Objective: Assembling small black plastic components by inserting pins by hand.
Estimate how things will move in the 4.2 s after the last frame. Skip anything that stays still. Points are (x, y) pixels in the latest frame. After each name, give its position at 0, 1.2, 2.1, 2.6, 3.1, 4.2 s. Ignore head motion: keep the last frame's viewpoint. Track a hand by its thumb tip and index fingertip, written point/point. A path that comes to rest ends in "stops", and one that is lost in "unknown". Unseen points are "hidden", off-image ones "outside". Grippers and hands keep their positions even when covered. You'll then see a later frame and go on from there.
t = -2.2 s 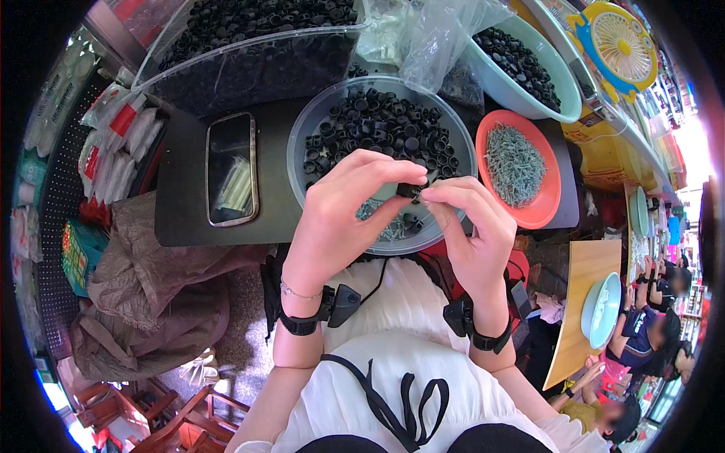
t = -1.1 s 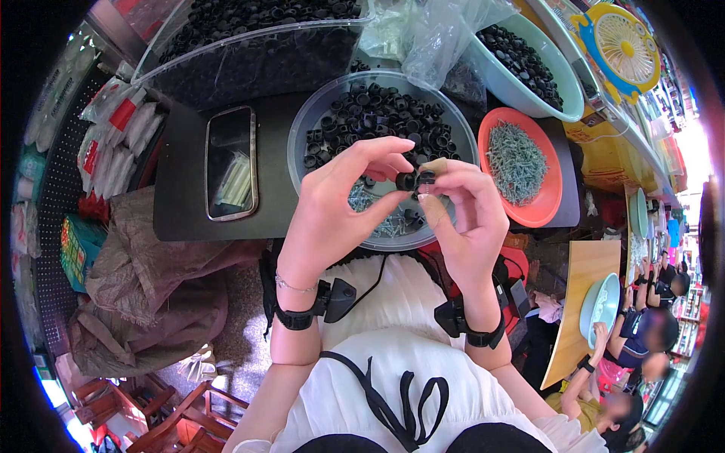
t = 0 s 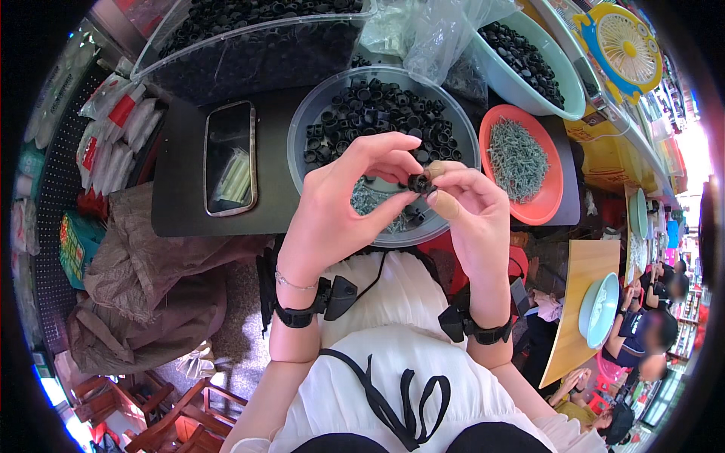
small black plastic component: (420, 183) (478, 145) hidden hidden hidden hidden
small black plastic component: hidden hidden (375, 167) (370, 172) (403, 174) (454, 161)
left hand: (406, 196)/(411, 138) (395, 192)/(401, 142) (370, 178)/(379, 142) (370, 183)/(379, 142) (399, 185)/(409, 135) (423, 199)/(423, 182)
right hand: (428, 199)/(433, 175) (489, 153)/(490, 137) (406, 202)/(410, 199) (417, 188)/(415, 180) (418, 182)/(418, 166) (451, 177)/(458, 153)

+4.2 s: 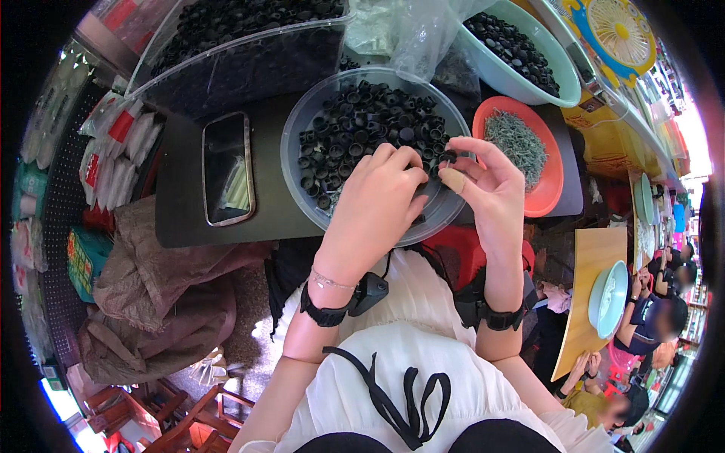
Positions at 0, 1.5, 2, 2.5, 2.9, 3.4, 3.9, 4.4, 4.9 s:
small black plastic component: (447, 157) (439, 192) (440, 197) hidden hidden hidden hidden hidden hidden
small black plastic component: hidden hidden hidden hidden hidden hidden (374, 173) (393, 175) (398, 181)
thin metal pin: hidden hidden hidden hidden hidden hidden (396, 191) (404, 186) (413, 181)
left hand: (420, 198)/(419, 181) (429, 200)/(433, 156) (435, 205)/(436, 163) (405, 193)/(407, 143) (378, 184)/(389, 149) (363, 189)/(368, 153) (369, 181)/(375, 157) (387, 181)/(390, 164) (399, 190)/(398, 151)
right hand: (445, 174)/(451, 149) (454, 194)/(452, 180) (454, 199)/(458, 187) (524, 110)/(522, 101) (526, 98)/(528, 83) (401, 217)/(403, 215) (418, 195)/(419, 184) (422, 194)/(417, 178) (429, 187)/(424, 167)

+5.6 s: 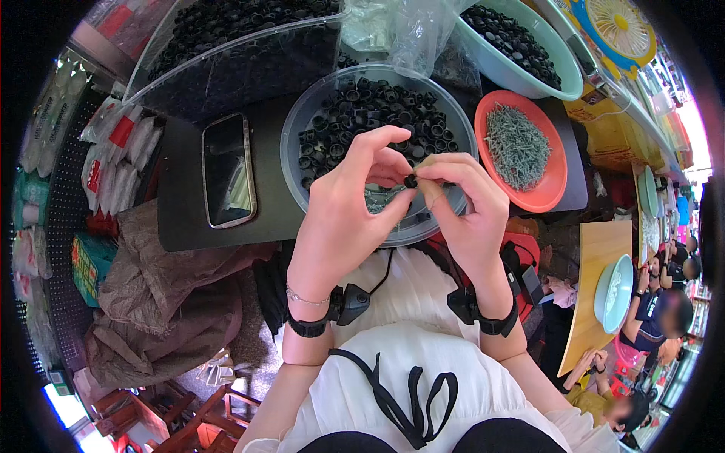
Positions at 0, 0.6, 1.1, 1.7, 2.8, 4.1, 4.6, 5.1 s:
small black plastic component: (411, 181) (424, 172) (414, 174) (419, 181) (418, 194) (563, 83) hidden hidden
left hand: (409, 192)/(405, 132) (381, 193)/(379, 179) (398, 185)/(397, 143) (410, 193)/(408, 148) (418, 197)/(413, 165) (404, 204)/(410, 149) (392, 191)/(397, 158) (390, 186)/(391, 168)
right hand: (423, 183)/(424, 169) (426, 184)/(424, 162) (423, 186)/(425, 170) (430, 193)/(431, 171) (438, 187)/(427, 182) (560, 85)/(563, 76) (455, 169)/(450, 158) (438, 171)/(438, 165)

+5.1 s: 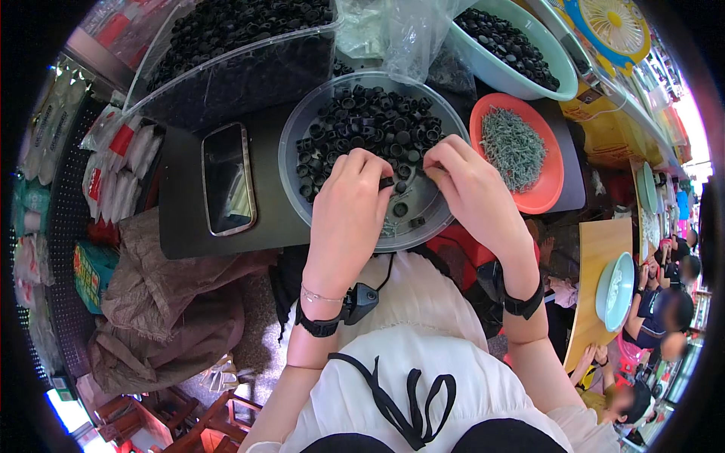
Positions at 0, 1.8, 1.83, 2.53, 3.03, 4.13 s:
small black plastic component: (386, 182) (436, 249) (433, 249) (382, 188) (374, 215) (358, 188)
left hand: (387, 193)/(387, 175) (423, 257)/(421, 223) (421, 256)/(419, 223) (372, 207)/(360, 163) (366, 232)/(355, 182) (355, 209)/(331, 158)
right hand: (434, 176)/(434, 171) (449, 255)/(467, 248) (447, 254)/(465, 247) (399, 197)/(402, 183) (391, 221)/(390, 205) (382, 207)/(384, 178)

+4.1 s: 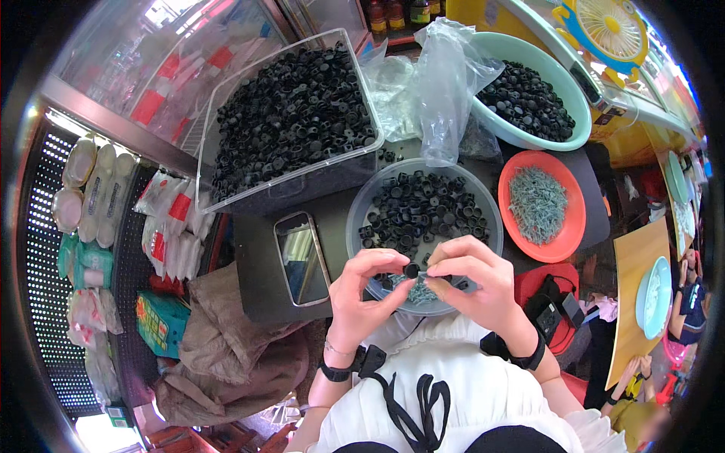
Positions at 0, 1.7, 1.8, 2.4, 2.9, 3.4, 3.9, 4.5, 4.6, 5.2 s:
small black plastic component: (411, 271) (430, 273) (430, 273) (445, 273) hidden hidden hidden hidden hidden hidden
small black plastic component: hidden hidden hidden hidden hidden hidden hidden (429, 235) (428, 237) (381, 252)
thin metal pin: hidden hidden hidden hidden hidden hidden hidden (452, 255) (449, 254) (393, 253)
left hand: (410, 284)/(389, 253) (422, 281)/(420, 261) (422, 280)/(420, 261) (437, 280)/(438, 259) (426, 263)/(420, 233) (428, 261)/(420, 237) (430, 245)/(424, 229) (432, 243)/(424, 228) (430, 245)/(424, 230) (387, 259)/(378, 244)
right hand: (430, 285)/(430, 269) (438, 278)/(439, 270) (439, 278)/(439, 269) (450, 278)/(461, 260) (557, 133)/(559, 112) (467, 270)/(464, 266) (455, 265)/(458, 263) (464, 257)/(461, 247) (462, 255)/(460, 245) (398, 260)/(400, 249)

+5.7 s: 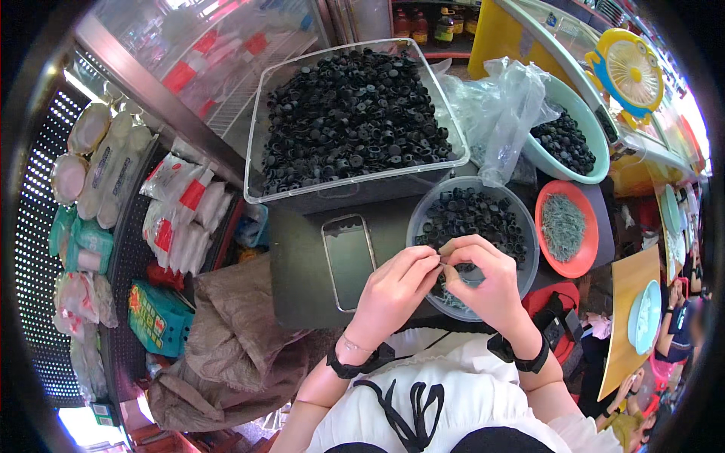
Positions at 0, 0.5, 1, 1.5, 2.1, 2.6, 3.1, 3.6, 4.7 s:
small black plastic component: (456, 271) (467, 282) (485, 283) (486, 280) (488, 278) (491, 280) (489, 281) (494, 285) (498, 287)
left hand: (437, 273)/(436, 262) (464, 290)/(469, 277) (481, 290)/(484, 277) (484, 289)/(491, 279) (482, 288)/(481, 269) (485, 292)/(483, 271) (481, 291)/(482, 271) (490, 292)/(490, 277) (493, 295)/(496, 276)
right hand: (449, 271)/(453, 262) (476, 288)/(481, 278) (493, 288)/(501, 279) (494, 287)/(502, 277) (497, 281)/(503, 265) (496, 287)/(502, 273) (494, 289)/(496, 276) (498, 286)/(498, 277) (505, 289)/(504, 272)

